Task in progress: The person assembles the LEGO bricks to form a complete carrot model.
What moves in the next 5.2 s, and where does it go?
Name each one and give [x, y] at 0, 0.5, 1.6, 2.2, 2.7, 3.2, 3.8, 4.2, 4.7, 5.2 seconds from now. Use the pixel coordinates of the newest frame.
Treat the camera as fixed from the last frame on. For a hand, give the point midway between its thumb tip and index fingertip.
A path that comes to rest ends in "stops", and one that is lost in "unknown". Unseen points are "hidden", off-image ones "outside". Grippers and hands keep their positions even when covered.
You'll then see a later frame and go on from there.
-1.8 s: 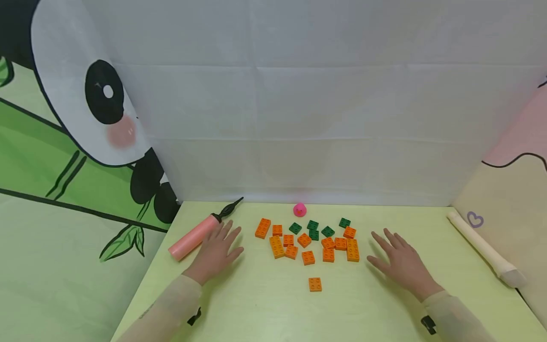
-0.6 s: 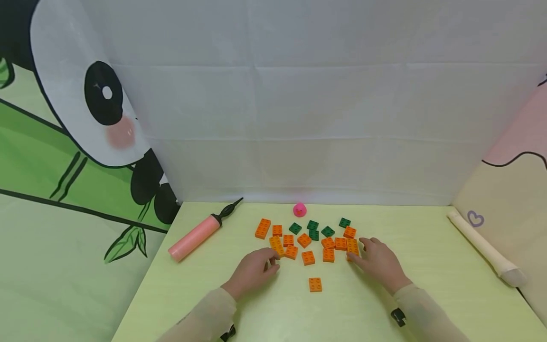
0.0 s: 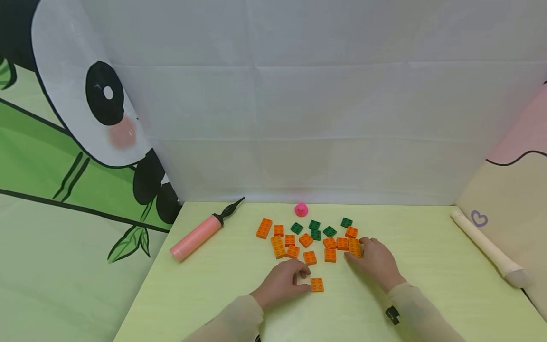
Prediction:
small square orange brick: [317, 285] [317, 285] [308, 279] [299, 273] stops
long yellow-orange brick: [356, 248] [356, 248] [360, 248] [360, 244] [345, 246] [334, 250] [318, 257] [310, 263] [304, 268] [301, 268]
left hand: [303, 281] [309, 285] [299, 280] [291, 274] stops
right hand: [345, 249] [346, 248] [354, 250] [351, 244] [337, 246] [327, 250] [311, 258] [303, 264] [297, 268] [294, 268]

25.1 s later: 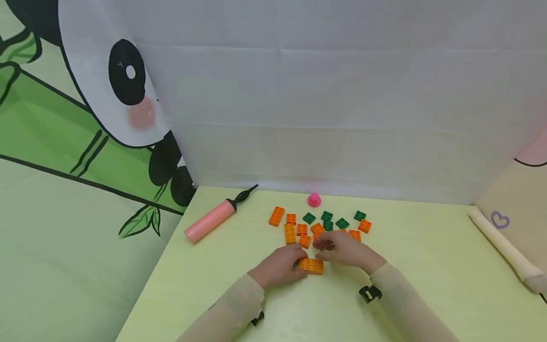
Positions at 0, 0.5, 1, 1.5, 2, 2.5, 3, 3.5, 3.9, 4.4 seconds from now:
long orange brick: [277, 217] [277, 217] [277, 217] [272, 220] [272, 217] [290, 221] [317, 233] [330, 248] [330, 260] [327, 264]
right hand: [306, 251] [280, 223] [268, 215] [264, 218] [264, 215] [280, 221] [302, 234] [314, 247] [314, 260] [311, 263]

